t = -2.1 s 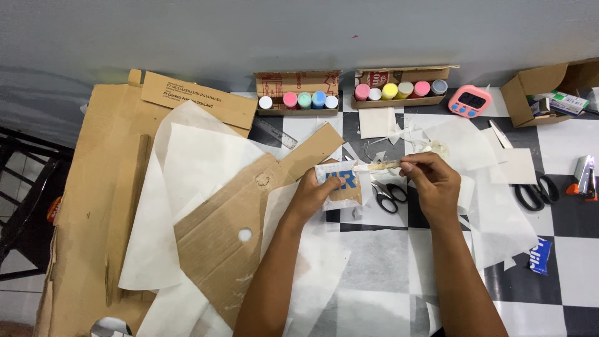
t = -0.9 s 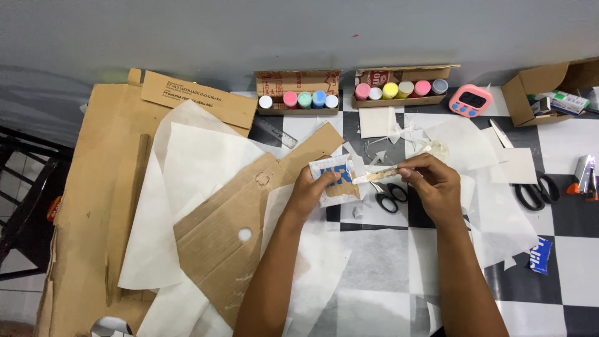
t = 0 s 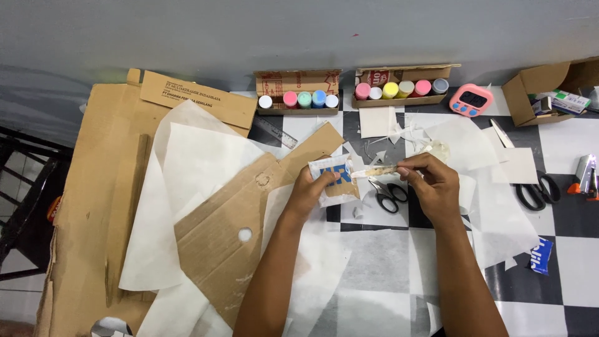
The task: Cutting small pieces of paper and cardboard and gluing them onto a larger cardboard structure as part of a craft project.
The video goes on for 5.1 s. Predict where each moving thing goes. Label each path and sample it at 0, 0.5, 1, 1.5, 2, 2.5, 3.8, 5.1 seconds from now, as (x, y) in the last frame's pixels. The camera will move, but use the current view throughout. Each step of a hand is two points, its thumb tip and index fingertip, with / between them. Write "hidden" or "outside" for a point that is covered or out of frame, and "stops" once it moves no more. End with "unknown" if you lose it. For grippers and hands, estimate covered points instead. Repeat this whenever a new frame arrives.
left hand: (339, 173)/(341, 163) (340, 174)/(343, 164) (341, 175)/(343, 166) (341, 176)/(343, 169) (339, 170)/(338, 163) (340, 172)/(341, 163) (339, 180)/(341, 168) (341, 184)/(343, 179)

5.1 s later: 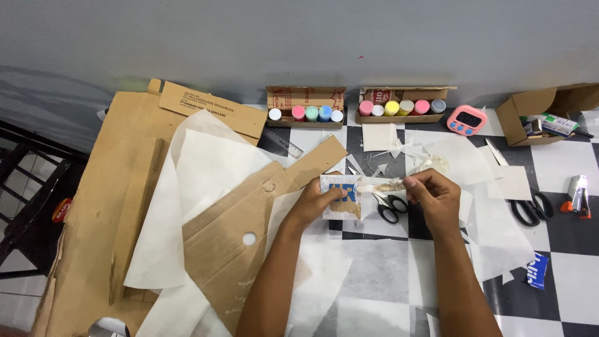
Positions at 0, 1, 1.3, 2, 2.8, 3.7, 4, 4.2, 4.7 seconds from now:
wooden glue spreader stick: (387, 187) (464, 153) (461, 164) (440, 168) (435, 167) (432, 166) (432, 166) (434, 166) (443, 167)
right hand: (406, 177)/(406, 184) (488, 157)/(492, 157) (487, 161)/(489, 156) (445, 162)/(445, 157) (441, 163)/(441, 159) (438, 163)/(438, 159) (438, 163)/(440, 158) (442, 163)/(445, 157) (454, 164)/(454, 156)

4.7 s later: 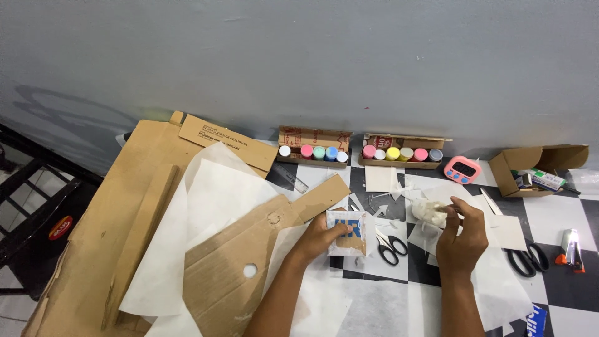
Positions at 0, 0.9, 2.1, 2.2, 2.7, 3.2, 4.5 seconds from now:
small cardboard square with blue letters and white paper edging: (347, 233) (343, 228) (345, 216) (345, 217) (346, 218) stops
wooden glue spreader stick: (445, 210) (453, 206) (391, 217) (391, 217) (444, 198) (440, 207) (432, 203)
left hand: (351, 226)/(350, 217) (346, 222)/(345, 211) (348, 214)/(350, 209) (349, 214)/(350, 209) (347, 214)/(351, 211) (351, 216)/(352, 211) (351, 216)/(352, 213)
right hand: (454, 208)/(454, 200) (484, 208)/(482, 208) (412, 213)/(410, 210) (411, 213)/(410, 211) (452, 208)/(461, 204) (447, 205)/(449, 206) (438, 199)/(439, 202)

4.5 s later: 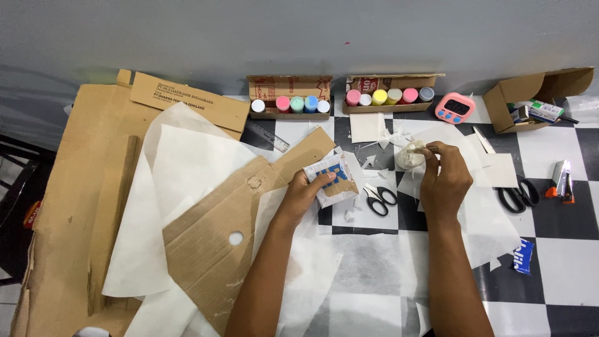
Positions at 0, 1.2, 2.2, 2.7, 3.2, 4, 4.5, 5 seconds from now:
small cardboard square with blue letters and white paper edging: (333, 180) (333, 180) (327, 173) (329, 165) (327, 162) (326, 164) stops
wooden glue spreader stick: (422, 151) (455, 151) (377, 169) (380, 166) (370, 166) (362, 162) stops
left hand: (336, 174)/(337, 170) (332, 174)/(336, 169) (331, 167)/(331, 164) (332, 167)/(330, 160) (333, 168)/(320, 163) (331, 169)/(327, 160) stops
right hand: (428, 145)/(429, 149) (484, 150)/(481, 151) (394, 170)/(391, 163) (391, 168)/(393, 160) (382, 171)/(384, 162) (374, 171)/(377, 163) (378, 169)/(381, 162) (372, 170)/(376, 164)

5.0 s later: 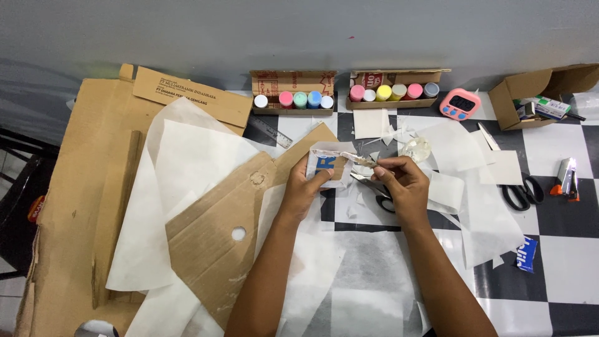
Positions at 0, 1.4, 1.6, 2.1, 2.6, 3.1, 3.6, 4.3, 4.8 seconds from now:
small cardboard square with blue letters and white paper edging: (329, 165) (328, 165) (331, 168) (331, 167) (328, 166) (326, 165) (327, 165) (337, 171) (344, 176)
left hand: (333, 169)/(329, 159) (332, 171)/(329, 154) (335, 176)/(333, 158) (335, 174)/(333, 157) (332, 173)/(330, 155) (331, 169)/(326, 153) (333, 170)/(328, 155) (340, 180)/(339, 161) (342, 187)/(345, 163)

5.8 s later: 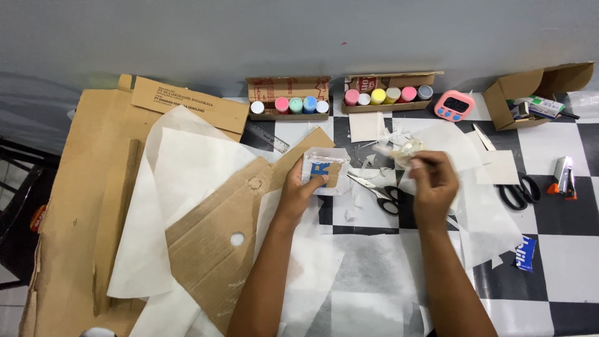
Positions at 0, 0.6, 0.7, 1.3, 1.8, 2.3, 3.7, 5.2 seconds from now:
small cardboard square with blue letters and white paper edging: (326, 171) (329, 175) (331, 176) (346, 197) (343, 200) (339, 203) (347, 193) (344, 190)
wooden glue spreader stick: (400, 155) (434, 153) (428, 154) (421, 159) stops
left hand: (328, 176)/(325, 158) (330, 179)/(328, 159) (332, 179)/(331, 161) (346, 199)/(351, 179) (342, 202)/(352, 183) (348, 191)/(351, 184) (345, 177)/(352, 168) (342, 179)/(343, 170)
right hand: (415, 158)/(414, 156) (446, 146)/(450, 146) (431, 146)/(431, 145) (363, 179)/(358, 177) (354, 190)/(355, 189) (347, 191)/(350, 187) (359, 180)/(359, 180) (357, 181)/(358, 180)

